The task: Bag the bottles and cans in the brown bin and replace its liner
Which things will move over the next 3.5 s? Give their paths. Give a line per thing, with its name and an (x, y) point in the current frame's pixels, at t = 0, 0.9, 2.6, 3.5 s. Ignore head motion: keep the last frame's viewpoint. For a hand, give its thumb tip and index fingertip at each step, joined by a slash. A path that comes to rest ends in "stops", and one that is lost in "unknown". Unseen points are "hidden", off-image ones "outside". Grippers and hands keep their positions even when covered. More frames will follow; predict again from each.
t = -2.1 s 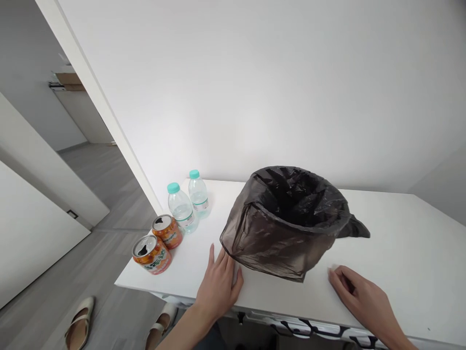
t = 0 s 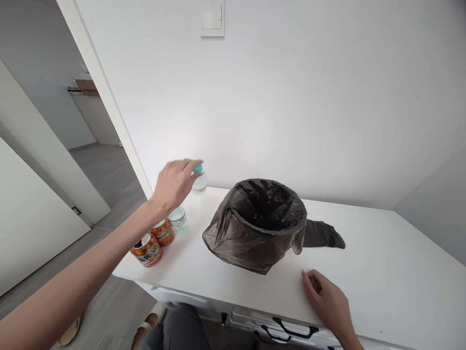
clear plastic bottle with teal cap: (199, 179) (255, 208) (246, 214) (246, 214)
clear plastic bottle with teal cap: (177, 218) (177, 218) (276, 190) hidden
left hand: (201, 175)/(201, 166) (258, 207)/(262, 199) (286, 182)/(291, 160) (179, 217)/(174, 200)

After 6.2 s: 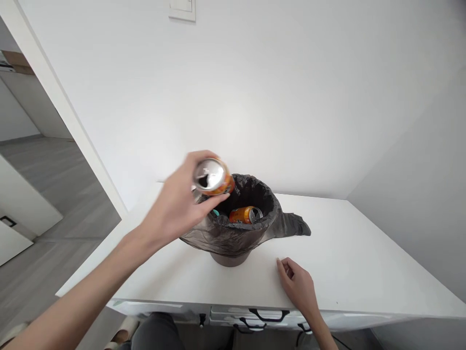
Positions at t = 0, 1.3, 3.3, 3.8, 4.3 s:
translucent black bin liner: (237, 219) (237, 219) (229, 216) (222, 237) (227, 232)
brown plastic bin: (233, 233) (233, 233) (233, 233) (216, 257) (214, 268)
right hand: (277, 261)/(283, 276) (277, 262)/(283, 277) (272, 219)/(264, 217) unknown

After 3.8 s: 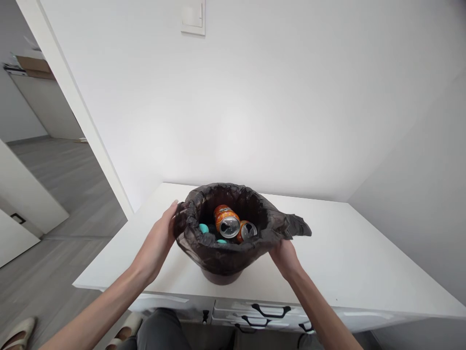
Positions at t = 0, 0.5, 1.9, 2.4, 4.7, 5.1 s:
translucent black bin liner: (229, 231) (235, 224) (232, 213) (231, 198) (254, 225) (252, 228)
left hand: (182, 201)/(197, 202) (180, 186)/(167, 183) (191, 185)/(207, 185) (189, 150)/(200, 148) (244, 213)/(253, 208) (245, 212)/(248, 229)

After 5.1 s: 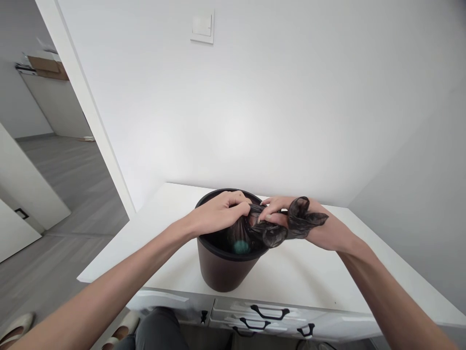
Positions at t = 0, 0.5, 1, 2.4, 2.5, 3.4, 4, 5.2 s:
translucent black bin liner: (255, 226) (251, 222) (254, 221) (243, 226) (244, 226) (230, 220) (239, 196) hidden
brown plastic bin: (229, 250) (229, 250) (229, 250) (229, 250) (229, 250) (229, 250) (225, 239) (227, 227)
left hand: (250, 209)/(253, 225) (249, 197)/(246, 206) unknown
right hand: (268, 216)/(262, 222) (263, 191)/(263, 197) (263, 188)/(266, 198) (267, 202)/(258, 208) (266, 206)/(253, 205) (240, 224)/(236, 212) (240, 192)/(244, 196) unknown

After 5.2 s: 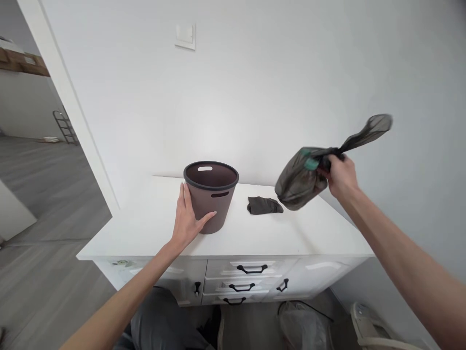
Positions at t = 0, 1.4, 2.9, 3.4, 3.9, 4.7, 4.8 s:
spare black trash bag: (264, 206) (264, 206) (260, 204) (259, 203) (242, 220) (238, 287) (239, 279)
left hand: (215, 212)/(185, 183) (186, 222)/(183, 216) (186, 224)/(185, 219) (186, 223)/(185, 219) (187, 222)/(186, 220) (233, 266)/(227, 282) (231, 263)/(228, 276)

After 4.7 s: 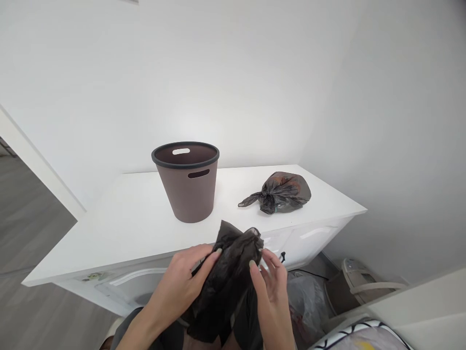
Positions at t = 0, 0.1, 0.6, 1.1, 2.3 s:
spare black trash bag: (226, 277) (222, 268) (227, 264) (217, 294) (242, 314)
left hand: (219, 254)/(214, 274) (215, 251)/(216, 266) (198, 250)/(197, 272) (154, 230)/(157, 221) (151, 205)/(128, 164)
right hand: (256, 267)/(261, 253) (257, 267)/(262, 256) (244, 268)/(240, 272) (258, 282)/(251, 273) (298, 303)/(299, 304)

